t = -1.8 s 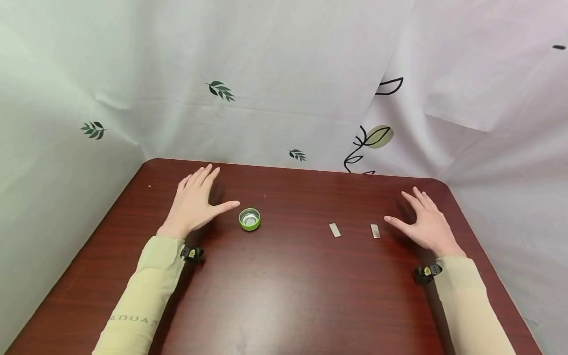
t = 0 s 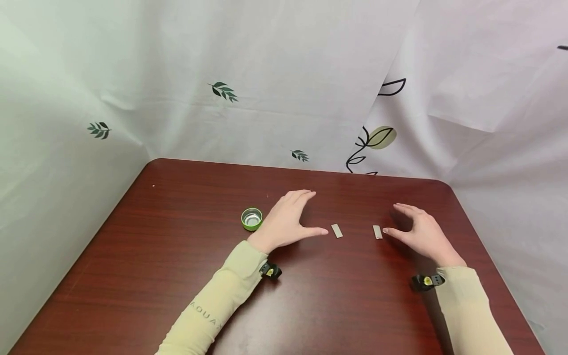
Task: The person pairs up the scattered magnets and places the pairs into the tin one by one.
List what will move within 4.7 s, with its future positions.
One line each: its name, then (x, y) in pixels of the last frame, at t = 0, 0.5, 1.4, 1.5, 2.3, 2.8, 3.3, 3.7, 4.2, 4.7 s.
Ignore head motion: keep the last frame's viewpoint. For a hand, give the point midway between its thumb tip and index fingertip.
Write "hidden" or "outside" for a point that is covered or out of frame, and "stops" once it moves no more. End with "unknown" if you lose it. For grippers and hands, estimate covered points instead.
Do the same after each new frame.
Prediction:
flat rectangular silver magnet: (377, 232) (377, 232) (377, 232) (376, 232) (365, 233) (356, 232) (351, 231) (346, 231) stops
left hand: (318, 213) (336, 226) stops
right hand: (389, 219) (384, 224) (377, 231) (377, 232) (365, 234) (355, 233) (350, 233) (345, 234) stops

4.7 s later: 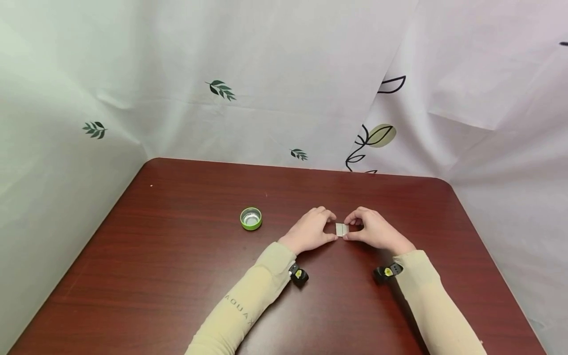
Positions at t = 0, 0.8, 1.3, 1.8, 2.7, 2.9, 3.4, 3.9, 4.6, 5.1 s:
small round green tin: (251, 219) (251, 219) (251, 219) (251, 219) (251, 219) (251, 219) (251, 218) (251, 218) (253, 217) (267, 218)
left hand: (334, 230) (323, 222) (299, 209) (277, 206) (251, 214) (250, 217) (249, 219) (249, 219) (252, 219) (265, 220)

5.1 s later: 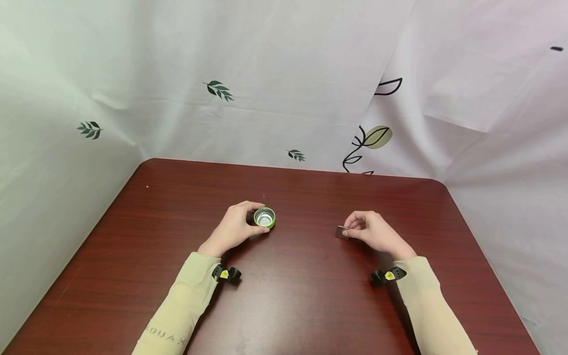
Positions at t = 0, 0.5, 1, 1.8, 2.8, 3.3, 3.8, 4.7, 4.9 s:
small round green tin: (264, 219) (280, 224) (285, 225) stops
flat rectangular silver magnet: (339, 231) (339, 230) (338, 227) (332, 223) (325, 216) (318, 214) (310, 213) (295, 213) (291, 214)
flat rectangular silver magnet: (345, 232) (345, 231) (344, 228) (338, 224) (331, 217) (325, 215) (317, 214) (301, 214) (297, 215)
left hand: (263, 220) (279, 225) stops
right hand: (342, 234) (342, 232) (340, 228) (336, 224) (328, 217) (322, 215) (314, 213) (296, 213) (293, 214)

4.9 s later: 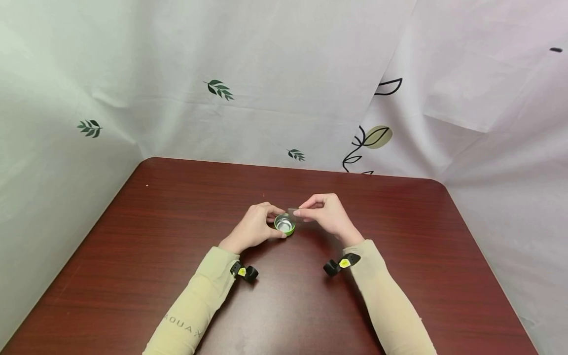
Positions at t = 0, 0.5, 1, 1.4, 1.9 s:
flat rectangular silver magnet: (291, 214) (287, 218) (286, 222) stops
flat rectangular silver magnet: (297, 215) (294, 219) (292, 222) (292, 226) (290, 226)
right hand: (293, 214) (288, 215) (285, 218) (287, 221) (286, 223)

